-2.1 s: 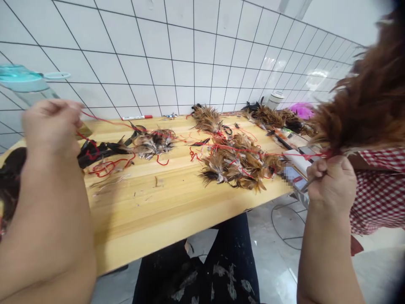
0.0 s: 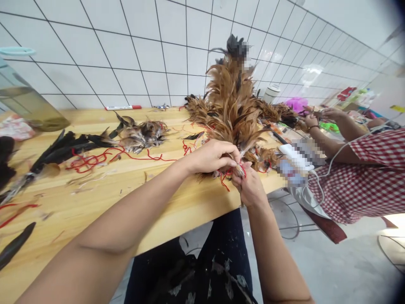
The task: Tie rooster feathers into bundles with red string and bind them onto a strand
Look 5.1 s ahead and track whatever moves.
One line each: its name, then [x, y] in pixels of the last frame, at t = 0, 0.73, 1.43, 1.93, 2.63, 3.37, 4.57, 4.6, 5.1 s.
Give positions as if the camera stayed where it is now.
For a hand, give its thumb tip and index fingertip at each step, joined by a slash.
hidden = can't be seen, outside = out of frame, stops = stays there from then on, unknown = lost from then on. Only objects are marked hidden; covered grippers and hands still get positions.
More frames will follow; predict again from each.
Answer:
brown rooster feather duster on a rod: [232, 101] [228, 87] [263, 59] [238, 64] [211, 70] [220, 75] [252, 79] [254, 79] [277, 73]
red binding string: [227, 178] [227, 180] [244, 156] [241, 157] [233, 156] [237, 161] hidden hidden [248, 160]
left hand: [234, 163]/[237, 165] [240, 162]/[242, 161] [246, 170]/[253, 158] [247, 161]/[242, 164] [247, 152]/[235, 165] [240, 155]/[233, 160] [243, 171]/[237, 171] [242, 172]/[239, 170] [245, 160]/[239, 162]
right hand: [247, 159]/[239, 173] [240, 166]/[236, 170] [253, 157]/[253, 167] unknown

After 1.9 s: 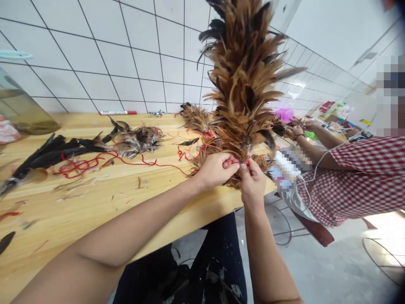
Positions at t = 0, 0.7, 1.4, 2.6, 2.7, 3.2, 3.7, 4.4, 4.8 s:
brown rooster feather duster on a rod: [230, 81] [207, 83] [215, 88] [242, 93] [245, 94] [263, 91] [239, 85] [243, 90] [243, 90]
red binding string: [234, 162] [226, 161] [230, 166] hidden hidden [240, 165] [238, 165] [235, 166] [239, 163]
left hand: [239, 166]/[235, 169] [239, 157]/[228, 170] [232, 160]/[226, 165] [235, 175]/[230, 175] [235, 176]/[232, 175] [237, 165]/[231, 167] [236, 159]/[237, 160] [241, 163]/[234, 168] [239, 165]/[234, 171]

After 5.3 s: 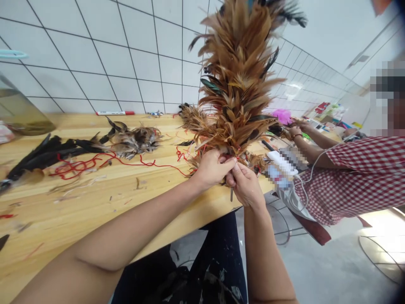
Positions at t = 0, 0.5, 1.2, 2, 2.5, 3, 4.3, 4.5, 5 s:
brown rooster feather duster on a rod: [237, 84] [248, 91] [278, 87] [272, 97] [242, 105] [214, 105] [204, 103] [210, 99] [252, 92]
red binding string: [227, 158] [228, 156] [238, 160] [236, 172] [230, 170] [218, 176] [219, 179] [221, 179] [229, 175]
left hand: [236, 160]/[231, 165] [233, 159]/[230, 164] [231, 160]/[231, 163] [221, 168]/[223, 166] [223, 162]/[226, 164] [224, 160]/[223, 161] [227, 162]/[225, 163] [231, 162]/[233, 159] [233, 171]/[239, 164]
right hand: [232, 162]/[228, 172] [234, 161]/[234, 168] [241, 161]/[251, 166] [248, 166]/[257, 174] [233, 165]/[242, 171] [224, 169]/[231, 173] [228, 170]/[232, 179] [230, 168]/[235, 174] [242, 159]/[248, 169]

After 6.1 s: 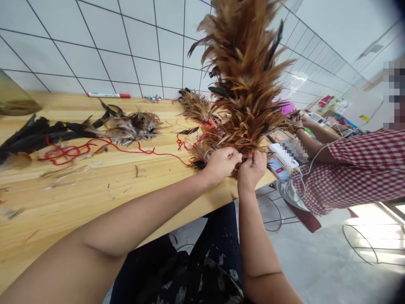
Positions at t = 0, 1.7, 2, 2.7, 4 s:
brown rooster feather duster on a rod: [246, 76] [214, 77] [233, 80] [255, 82] [298, 85]
red binding string: [244, 159] hidden [238, 155] [246, 164] [228, 163]
right hand: [252, 157]/[246, 159] [232, 150]/[226, 158] [243, 159]/[232, 166] [246, 168]/[245, 176] [255, 145]/[255, 155]

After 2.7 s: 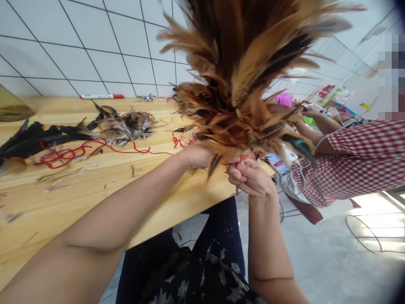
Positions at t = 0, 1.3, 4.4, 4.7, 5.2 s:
brown rooster feather duster on a rod: [244, 72] [290, 73] [253, 59] [271, 63] [275, 65]
red binding string: [240, 158] [224, 159] hidden [226, 159] [240, 153]
left hand: [237, 159]/[231, 158] [224, 144]/[225, 146] unknown
right hand: [238, 162]/[239, 170] [248, 138]/[251, 149] [246, 146]/[245, 157] [249, 145]/[249, 157] [254, 144]/[251, 156]

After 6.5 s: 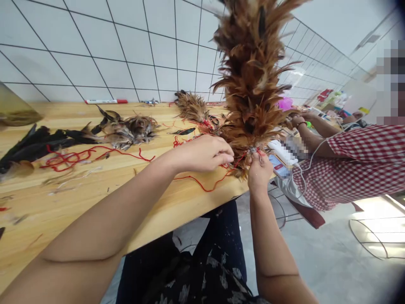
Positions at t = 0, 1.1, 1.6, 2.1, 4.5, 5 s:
brown rooster feather duster on a rod: [252, 72] [179, 78] [209, 83] [220, 85] [202, 80] [197, 56]
red binding string: [212, 186] [184, 173] [208, 178] [209, 179] hidden [229, 165]
left hand: [231, 158]/[234, 162] [234, 144]/[231, 156] [235, 147]/[230, 158] [242, 153]/[236, 157] unknown
right hand: [254, 151]/[250, 159] [228, 151]/[229, 145] [230, 154]/[222, 163] [231, 156]/[231, 163] [229, 167]/[228, 177] [243, 160]/[237, 164]

